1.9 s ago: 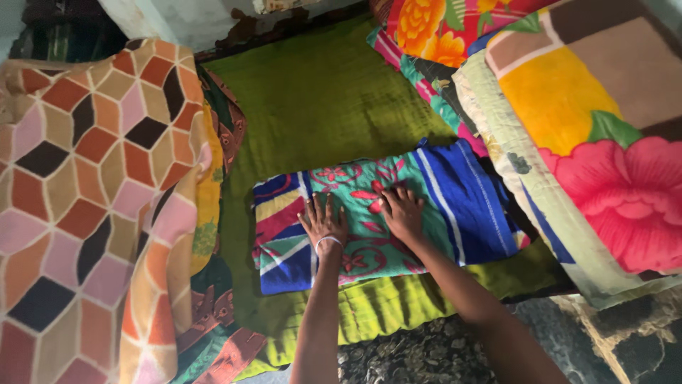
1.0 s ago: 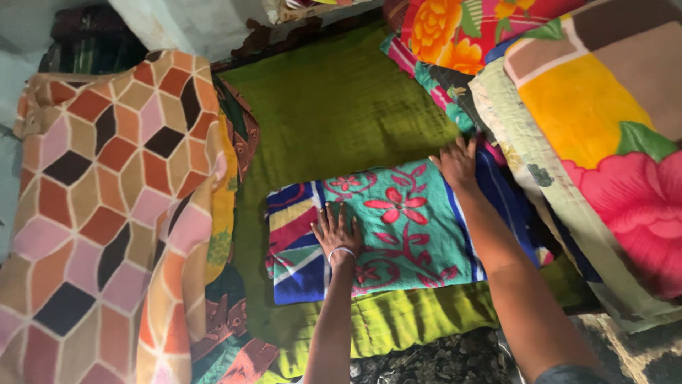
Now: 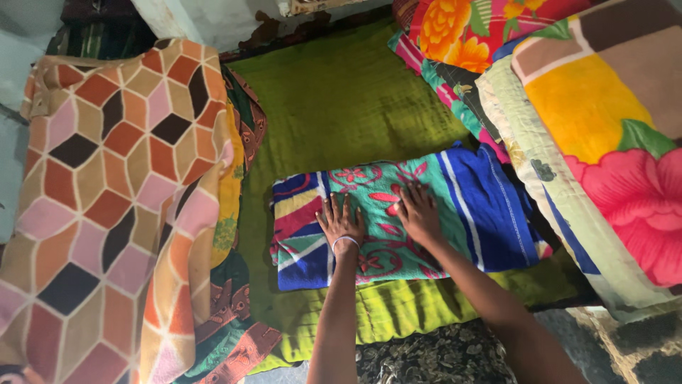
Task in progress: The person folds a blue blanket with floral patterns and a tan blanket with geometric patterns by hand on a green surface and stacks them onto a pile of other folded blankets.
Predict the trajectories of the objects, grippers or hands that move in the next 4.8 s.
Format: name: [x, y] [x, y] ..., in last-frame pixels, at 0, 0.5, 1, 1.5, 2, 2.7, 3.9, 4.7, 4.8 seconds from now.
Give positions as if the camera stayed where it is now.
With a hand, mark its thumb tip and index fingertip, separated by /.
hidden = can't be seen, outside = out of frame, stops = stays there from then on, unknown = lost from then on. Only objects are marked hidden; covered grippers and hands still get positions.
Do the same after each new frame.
blue and teal floral blanket: [405, 218] [405, 218] [405, 218] [400, 217] [403, 217] [405, 215] [362, 228] [434, 192] [458, 193]
left hand: [357, 209]/[345, 194] [352, 212]/[340, 198] [300, 219]/[268, 217] [299, 220]/[268, 231] [300, 215]/[292, 218] [302, 225]/[305, 222] [279, 248]/[290, 233] [312, 183]/[328, 175] [334, 167]/[350, 161]
right hand: [396, 207]/[403, 189] [397, 226]/[403, 205] [396, 228]/[402, 206] [396, 228]/[402, 207] [395, 228]/[402, 205] [368, 250]/[366, 244] [400, 208]/[398, 205] [499, 214]/[494, 206] [525, 226]/[520, 217]

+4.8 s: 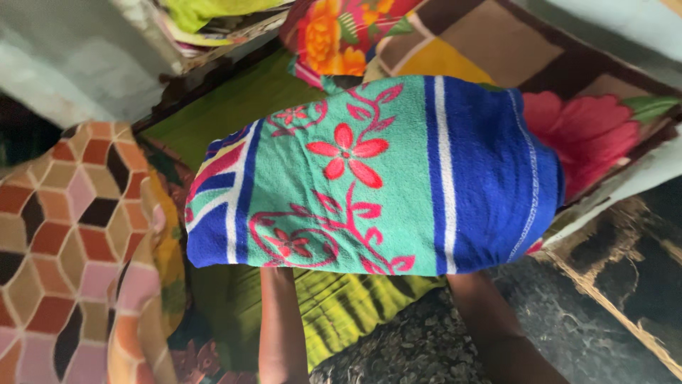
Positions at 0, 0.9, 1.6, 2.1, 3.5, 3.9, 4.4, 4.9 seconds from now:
blue and teal floral blanket: [368, 177] [505, 101] [512, 96] [518, 94] [455, 91] stops
left hand: [252, 193]/[269, 182] [362, 72]/[379, 69] [462, 97]/[449, 65] [489, 122]/[490, 89] [400, 68]/[396, 46] [388, 102]/[381, 80] [309, 196]/[293, 183] [295, 230]/[279, 219]
right hand: [426, 186]/[422, 179] [516, 130]/[523, 126] [501, 135]/[509, 131] [454, 180]/[467, 164] [491, 95]/[512, 69] [489, 96]/[512, 69] [485, 94]/[506, 68] [499, 93]/[517, 71]

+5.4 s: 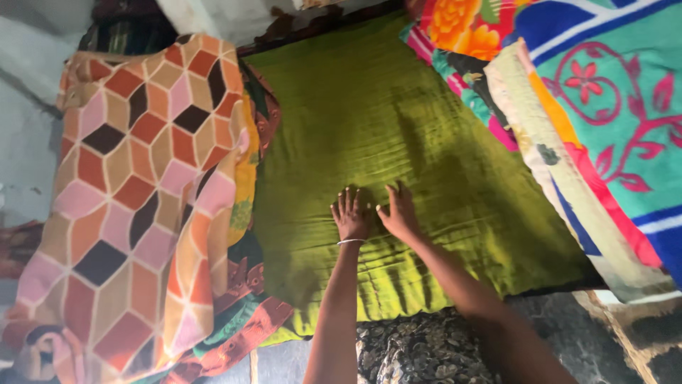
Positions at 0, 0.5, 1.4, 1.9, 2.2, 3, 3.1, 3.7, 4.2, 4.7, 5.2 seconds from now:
tan geometric blanket: [144, 205] [144, 205] [159, 190] [293, 171] [302, 189] [289, 199] [290, 198] [293, 191] [299, 179] [341, 176] [371, 182]
left hand: [368, 205]/[357, 189] [316, 207]/[311, 202] [221, 157]/[214, 162] [476, 204]/[477, 183] [432, 198]/[429, 190] [381, 203]/[374, 191] [380, 203]/[374, 192] [379, 210]/[375, 197] [382, 209]/[379, 197] [369, 188]/[366, 165] [325, 193]/[316, 178]
right hand: [384, 205]/[393, 183] [375, 211]/[383, 195] [375, 211]/[382, 197] [431, 233]/[439, 227] [420, 227]/[414, 223] [414, 231]/[409, 227] [414, 228]/[410, 224] [422, 184]/[421, 180] [389, 148]/[389, 143] [453, 17]/[462, 5] [463, 105]/[480, 78]

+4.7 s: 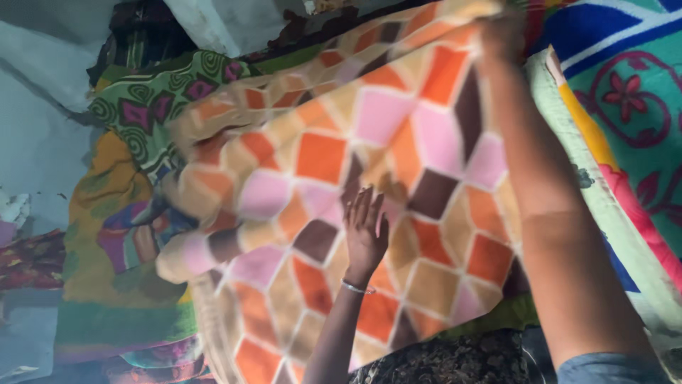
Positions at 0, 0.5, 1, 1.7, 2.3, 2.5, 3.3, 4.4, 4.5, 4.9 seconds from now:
tan geometric blanket: [352, 203] [387, 204] [388, 210] [388, 208] [394, 189] stops
left hand: [382, 216]/[379, 193] [335, 219]/[325, 204] [327, 234]/[315, 213] [322, 227]/[314, 212] [349, 187]/[339, 169] [402, 229]/[395, 206] [401, 229]/[391, 207] [292, 243]/[270, 235] [282, 245]/[246, 241] [303, 242]/[266, 242]
right hand: [477, 20]/[487, 6] [488, 119]/[508, 90] [465, 182]/[473, 162] [491, 201]/[538, 189] [484, 196]/[529, 179] [488, 194]/[517, 182] [589, 198]/[586, 213] [525, 231]/[562, 221] [523, 229]/[562, 221] [520, 232]/[551, 226]

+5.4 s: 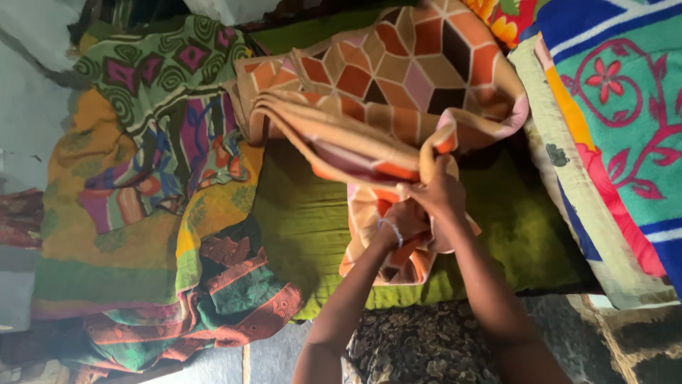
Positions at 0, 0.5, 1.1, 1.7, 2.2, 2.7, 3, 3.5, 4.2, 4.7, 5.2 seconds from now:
tan geometric blanket: [392, 133] [387, 135] [392, 132] [390, 131] [390, 135] [413, 130] [410, 137] [392, 135] [404, 137] stops
yellow and green printed cloth: [128, 240] [128, 240] [134, 239] [90, 208] stops
left hand: [430, 227]/[424, 212] [401, 209]/[406, 201] [224, 188]/[230, 188] [172, 182]/[164, 179] [300, 119]/[292, 114] [421, 172]/[423, 136] [333, 128]/[329, 117] [304, 164]/[266, 176] [392, 175]/[368, 173] [476, 241]/[449, 190] [389, 226]/[368, 195]
right hand: [403, 185]/[436, 156] [393, 185]/[412, 152] [406, 178]/[415, 146] [405, 177]/[413, 148] [401, 183]/[409, 150] [394, 176]/[408, 155] [403, 177]/[408, 150] [397, 179]/[409, 148] [478, 186]/[483, 186] [482, 191]/[490, 190] [485, 188]/[488, 183]

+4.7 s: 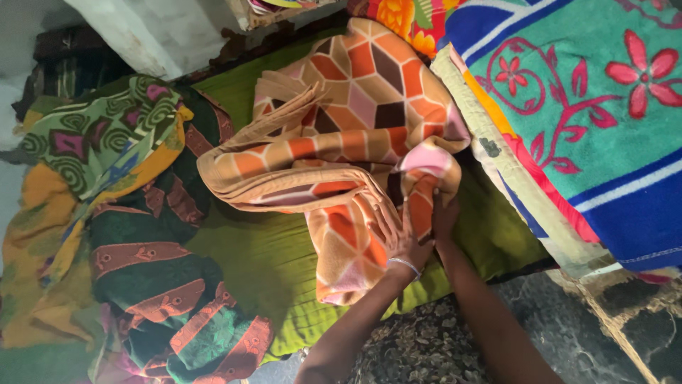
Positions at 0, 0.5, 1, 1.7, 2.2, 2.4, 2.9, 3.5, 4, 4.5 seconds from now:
tan geometric blanket: [350, 155] [347, 156] [343, 155] [360, 192] [282, 70] [218, 26] [269, 135] [292, 148] [302, 169] [304, 163]
left hand: [432, 241]/[395, 197] [352, 241]/[326, 216] [272, 222]/[260, 217] [353, 288]/[367, 287] [271, 158]/[274, 153] [218, 109]/[217, 104] [277, 204]/[274, 207] [186, 257]/[201, 243] [231, 260]/[232, 252] [264, 230]/[256, 218]
right hand: [435, 190]/[445, 188] [436, 187]/[440, 181] [393, 204]/[416, 191] [386, 223]/[375, 232] [363, 60]/[356, 64] [370, 55]/[364, 57] [378, 170]/[379, 174] [463, 133]/[474, 127] [443, 172]/[449, 187] [425, 165]/[418, 161]

